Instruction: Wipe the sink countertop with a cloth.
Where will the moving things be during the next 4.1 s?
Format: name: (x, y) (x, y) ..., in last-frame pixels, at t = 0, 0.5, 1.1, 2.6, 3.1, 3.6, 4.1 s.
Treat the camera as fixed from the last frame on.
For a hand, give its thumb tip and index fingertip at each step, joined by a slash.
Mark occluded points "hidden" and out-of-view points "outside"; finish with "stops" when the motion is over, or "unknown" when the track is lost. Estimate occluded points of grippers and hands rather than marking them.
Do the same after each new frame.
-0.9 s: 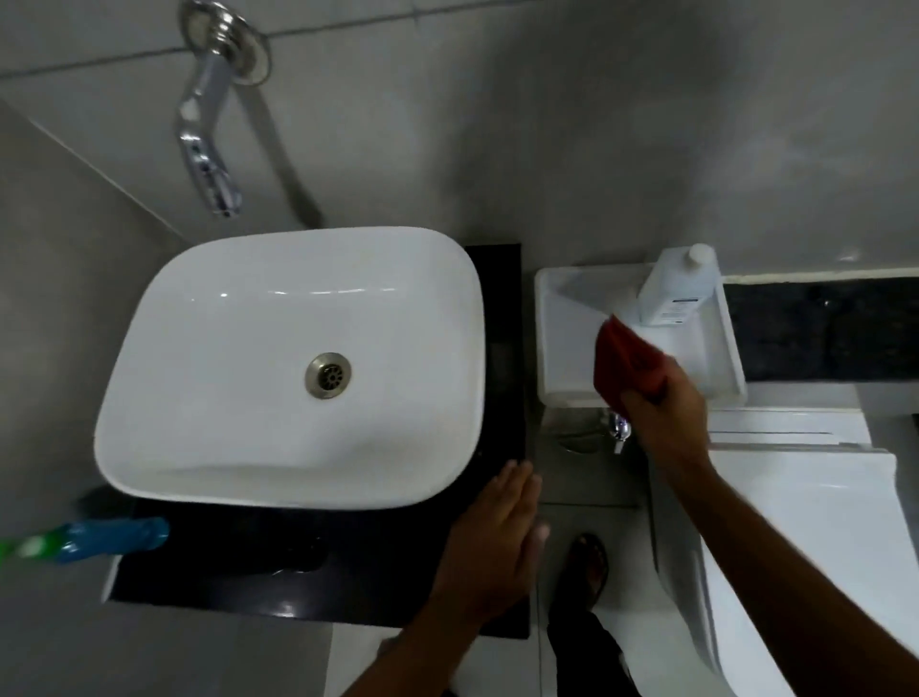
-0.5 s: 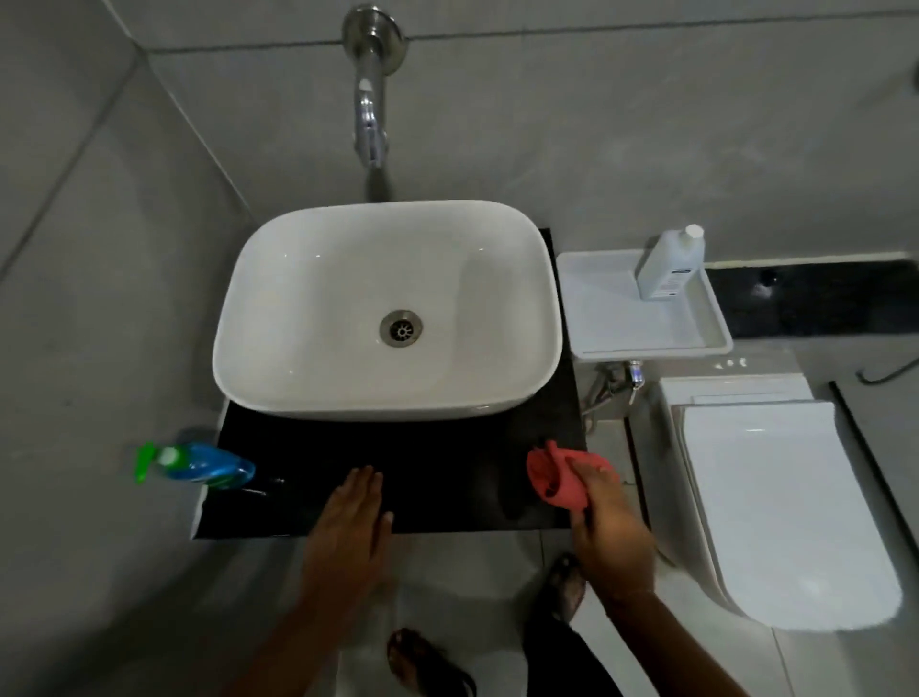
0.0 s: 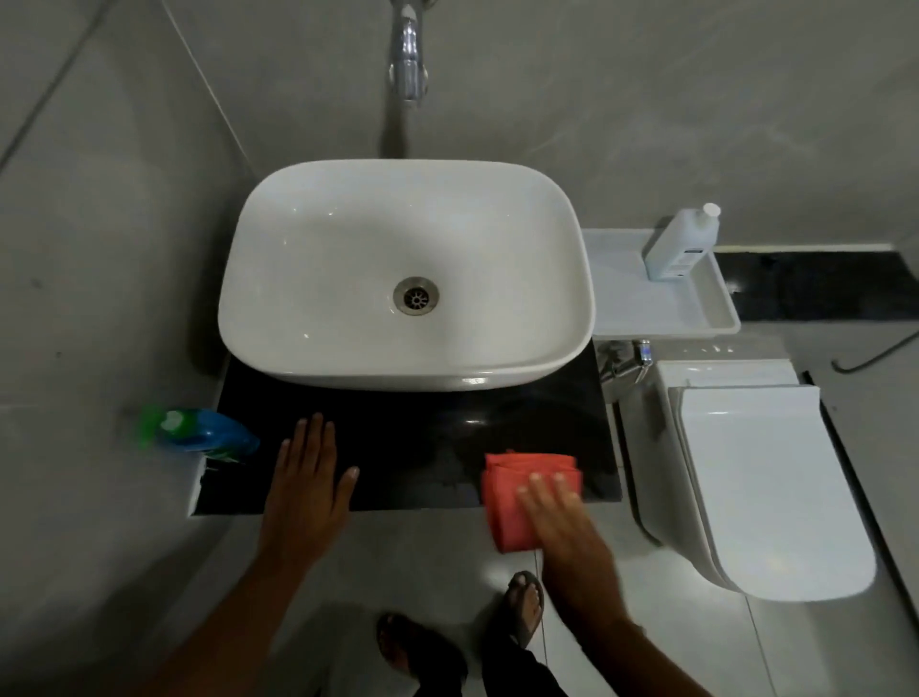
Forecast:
red cloth: (528, 497) (544, 465) (409, 422) (577, 483) (626, 462) (705, 350) (622, 246)
left hand: (352, 462)/(327, 428) (322, 485)/(305, 452) (302, 500)/(290, 461) (424, 478)/(410, 433) (503, 469)/(486, 424) (621, 329)/(602, 297) (609, 312)/(588, 289)
right hand: (563, 549)/(530, 492) (571, 527)/(536, 461) (419, 472)/(399, 418) (610, 543)/(570, 484) (668, 502)/(635, 461) (720, 370)/(714, 351) (626, 271)/(619, 238)

